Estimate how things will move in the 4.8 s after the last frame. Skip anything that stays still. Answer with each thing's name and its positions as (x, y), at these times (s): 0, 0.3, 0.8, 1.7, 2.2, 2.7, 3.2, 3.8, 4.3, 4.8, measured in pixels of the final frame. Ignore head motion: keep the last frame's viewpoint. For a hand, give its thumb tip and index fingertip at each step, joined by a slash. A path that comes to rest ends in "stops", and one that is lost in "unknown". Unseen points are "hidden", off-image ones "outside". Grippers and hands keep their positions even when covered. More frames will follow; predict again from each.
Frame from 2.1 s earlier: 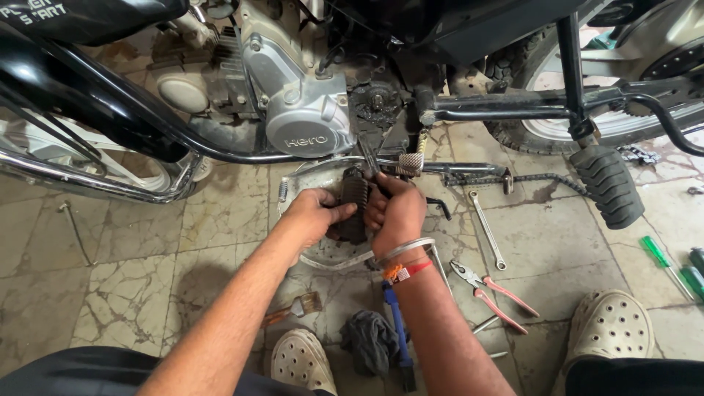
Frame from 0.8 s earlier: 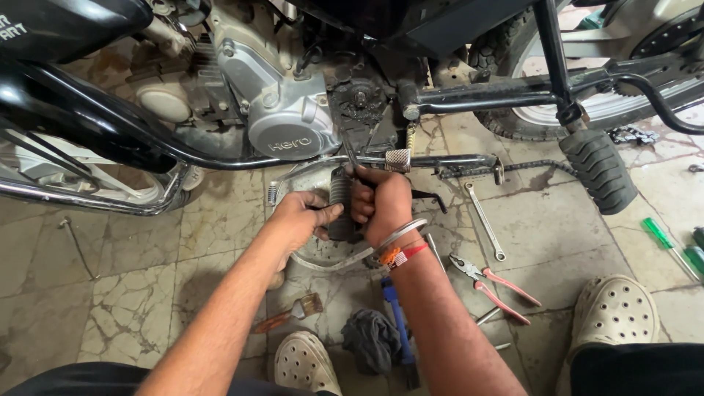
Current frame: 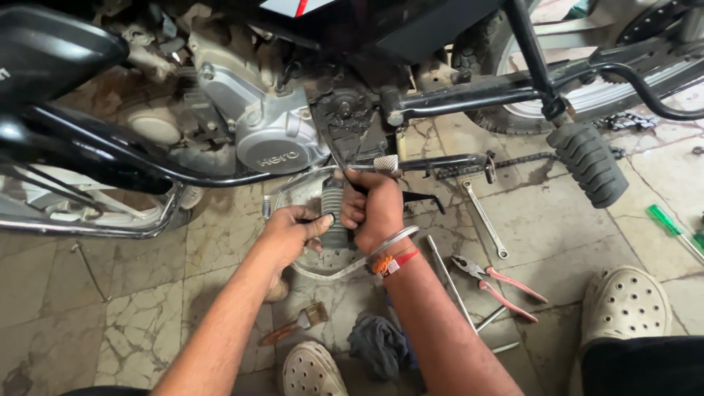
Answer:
flat metal scraper blade: (336, 154) (337, 153) (333, 145) (334, 131) (343, 125) (331, 125) (336, 116) (331, 110) (341, 107) (352, 103)
right hand: (356, 172)/(341, 178) (354, 164)/(352, 180) (342, 155)/(347, 174) (346, 169)/(337, 141) (337, 141)/(343, 150) (347, 137)/(346, 133) (345, 125)/(345, 121) (335, 149)/(340, 130) (368, 136)/(365, 108) (362, 118)/(366, 108)

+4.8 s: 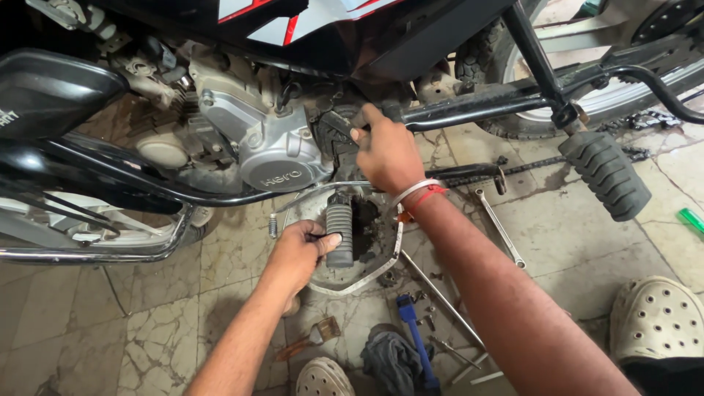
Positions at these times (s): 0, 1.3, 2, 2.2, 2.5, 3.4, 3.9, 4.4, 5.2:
flat metal scraper blade: (345, 121) hidden hidden hidden hidden hidden hidden hidden (427, 140)
right hand: (357, 135)/(360, 125) (364, 130)/(358, 122) (360, 128)/(350, 118) (357, 128)/(344, 115) (355, 129)/(339, 113) (357, 128)/(350, 121) (335, 131)/(324, 122) (371, 143)/(364, 135) (447, 144)/(459, 151)

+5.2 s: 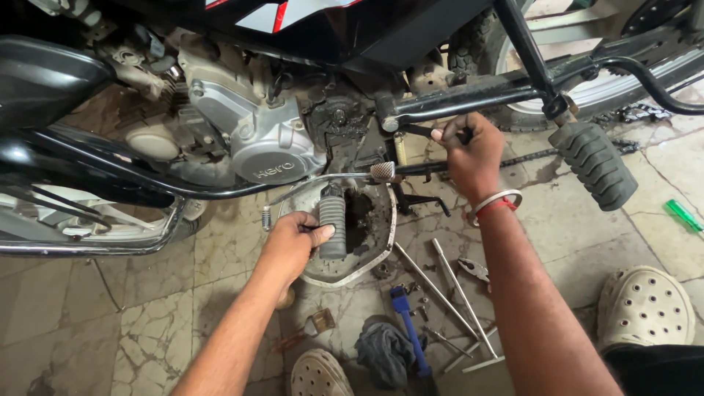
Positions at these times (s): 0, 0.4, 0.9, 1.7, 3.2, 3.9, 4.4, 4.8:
flat metal scraper blade: (418, 130) (424, 182) (392, 206) (393, 136) (391, 137) (386, 137) (380, 138) (398, 141)
black motorcycle side stand: (427, 168) (398, 204) (380, 215) (379, 225) stops
left hand: (331, 230)/(324, 229) (330, 231)/(322, 229) (328, 230)/(318, 228) (333, 198)/(314, 210) (336, 199)/(319, 212) stops
right hand: (437, 133)/(450, 140) (436, 198)/(448, 207) (404, 225)/(410, 234) (409, 139)/(410, 138) (414, 134)/(416, 137) (406, 136)/(407, 141) (395, 138)/(397, 135) (422, 140)/(422, 141)

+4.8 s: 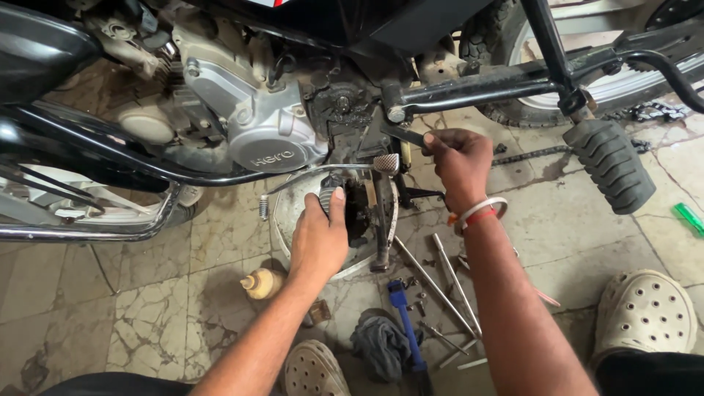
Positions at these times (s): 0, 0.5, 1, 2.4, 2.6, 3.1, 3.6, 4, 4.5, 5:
flat metal scraper blade: (405, 134) (386, 130) (389, 130) (391, 131) (387, 130) (374, 134) (358, 133) (357, 148) (389, 125) (386, 125)
right hand: (429, 134)/(430, 135) (412, 130)/(414, 132) (413, 128)/(415, 128) (412, 125)/(414, 126) (406, 127)/(408, 127) (396, 134)/(395, 135) (378, 134)/(379, 138) (381, 147)/(384, 150) (412, 129)/(415, 125) (410, 128)/(409, 128)

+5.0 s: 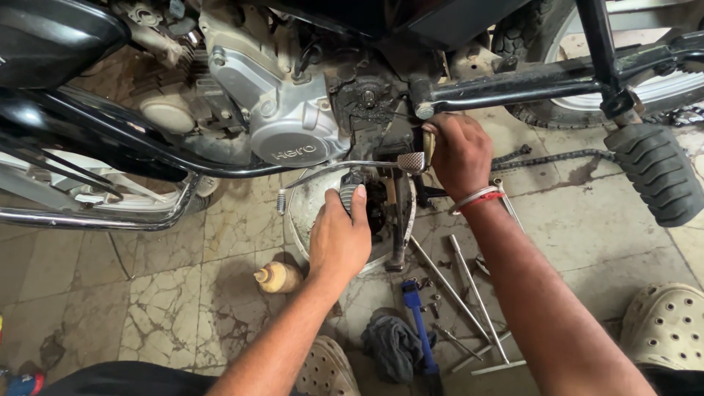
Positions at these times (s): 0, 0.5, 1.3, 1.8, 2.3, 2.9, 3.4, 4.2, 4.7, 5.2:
flat metal scraper blade: (409, 119) (401, 130) (389, 140) (389, 118) (389, 124) (410, 116) (406, 114) (418, 125) (414, 120) (413, 121)
right hand: (434, 123)/(433, 123) (427, 135)/(425, 133) (419, 158)/(420, 149) (410, 150)/(408, 124) (410, 153)/(410, 134) (433, 124)/(438, 124) (430, 121)/(436, 120) (442, 131)/(447, 134) (446, 123)/(449, 124) (441, 124)/(445, 125)

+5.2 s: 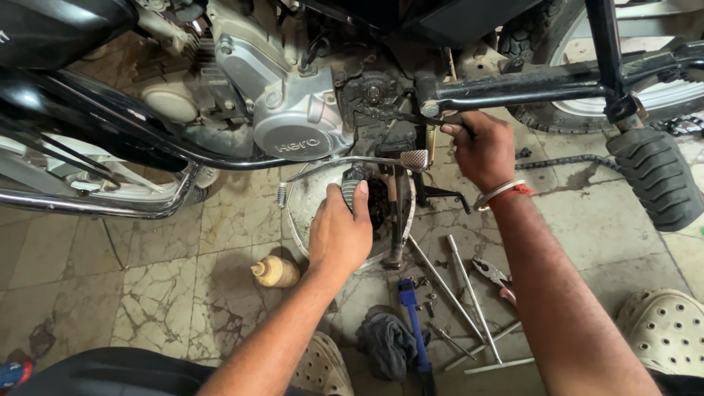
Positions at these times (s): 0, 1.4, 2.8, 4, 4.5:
flat metal scraper blade: (418, 119) (403, 122) (428, 115) (442, 120) (431, 117)
right hand: (446, 123)/(450, 124) (429, 131)/(425, 130) (450, 118)/(452, 115) (452, 125)/(458, 120) (445, 122)/(447, 115)

